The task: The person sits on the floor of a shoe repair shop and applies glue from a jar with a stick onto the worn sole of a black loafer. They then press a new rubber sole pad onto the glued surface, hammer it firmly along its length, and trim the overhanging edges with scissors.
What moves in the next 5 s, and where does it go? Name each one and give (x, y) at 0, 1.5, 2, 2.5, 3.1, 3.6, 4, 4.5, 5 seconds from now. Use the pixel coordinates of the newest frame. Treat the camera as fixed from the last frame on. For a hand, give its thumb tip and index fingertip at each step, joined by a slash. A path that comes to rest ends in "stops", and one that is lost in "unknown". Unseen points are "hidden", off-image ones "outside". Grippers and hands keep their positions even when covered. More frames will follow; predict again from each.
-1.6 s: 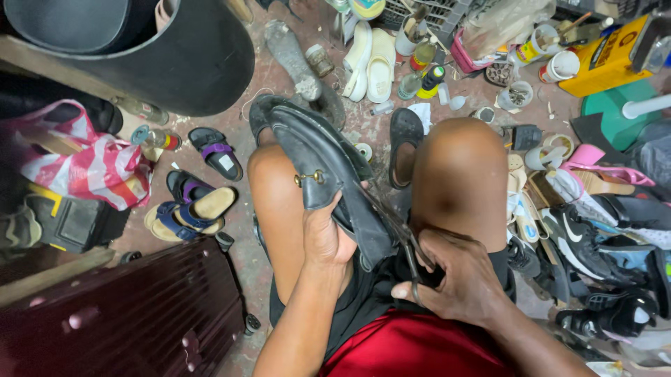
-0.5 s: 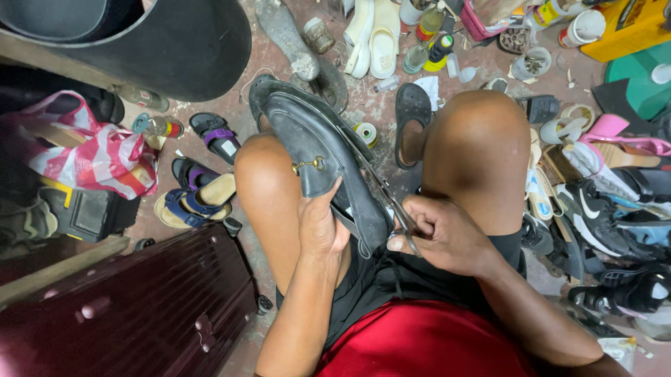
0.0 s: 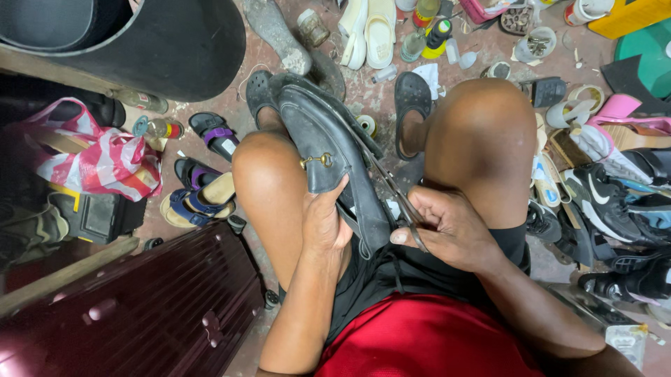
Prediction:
black loafer with gold buckle: (331, 165) (341, 172) (337, 168) (335, 171) (341, 172) (339, 174) (346, 174) (345, 176) (351, 177)
long metal scissors: (398, 199) (395, 201) (390, 196) (392, 190) (395, 186) (395, 183) (398, 182) (396, 180) (397, 177)
left hand: (347, 178)/(343, 158) (368, 179)/(303, 117) (365, 176)/(301, 119) (371, 175)/(294, 126) (377, 177)/(296, 131) (375, 178)/(297, 132) (383, 183)/(301, 131) (383, 184)/(300, 132) (389, 191)/(309, 133)
right hand: (395, 236)/(419, 230) (395, 246)/(425, 234) (391, 237)/(401, 229) (391, 234)/(417, 225) (394, 225)/(413, 220) (392, 226)/(417, 222) (394, 223)/(414, 218) (392, 221)/(407, 215) (394, 221)/(410, 213)

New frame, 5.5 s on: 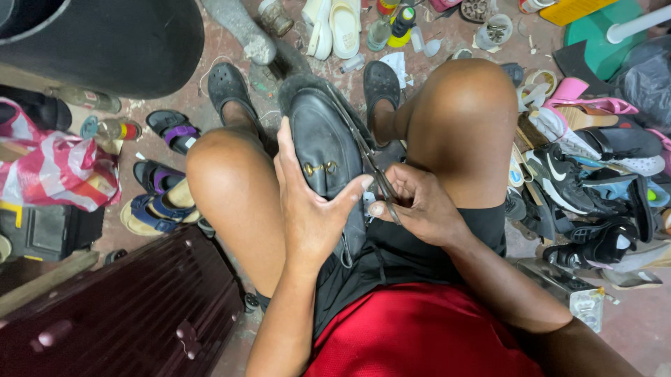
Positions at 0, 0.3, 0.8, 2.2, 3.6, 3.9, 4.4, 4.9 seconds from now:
black loafer with gold buckle: (326, 163) (328, 166) (335, 168) (339, 175) (351, 178) (350, 180) (346, 189) (346, 197)
long metal scissors: (370, 163) (372, 164) (375, 164) (380, 166) (392, 170) (392, 171) (395, 176) (404, 193)
left hand: (367, 180)/(280, 117) (370, 183)/(285, 119) (374, 189)/(293, 120) (372, 198)/(302, 122) (376, 213)/(323, 122) (374, 217)/(324, 121) (359, 230)/(329, 130) (361, 248)/(319, 158)
right hand: (370, 209)/(387, 201) (369, 210)/(389, 201) (371, 209)/(390, 200) (376, 205)/(395, 201) (387, 208)/(405, 201) (388, 211)/(404, 204) (391, 221)/(409, 210) (405, 251)/(440, 233)

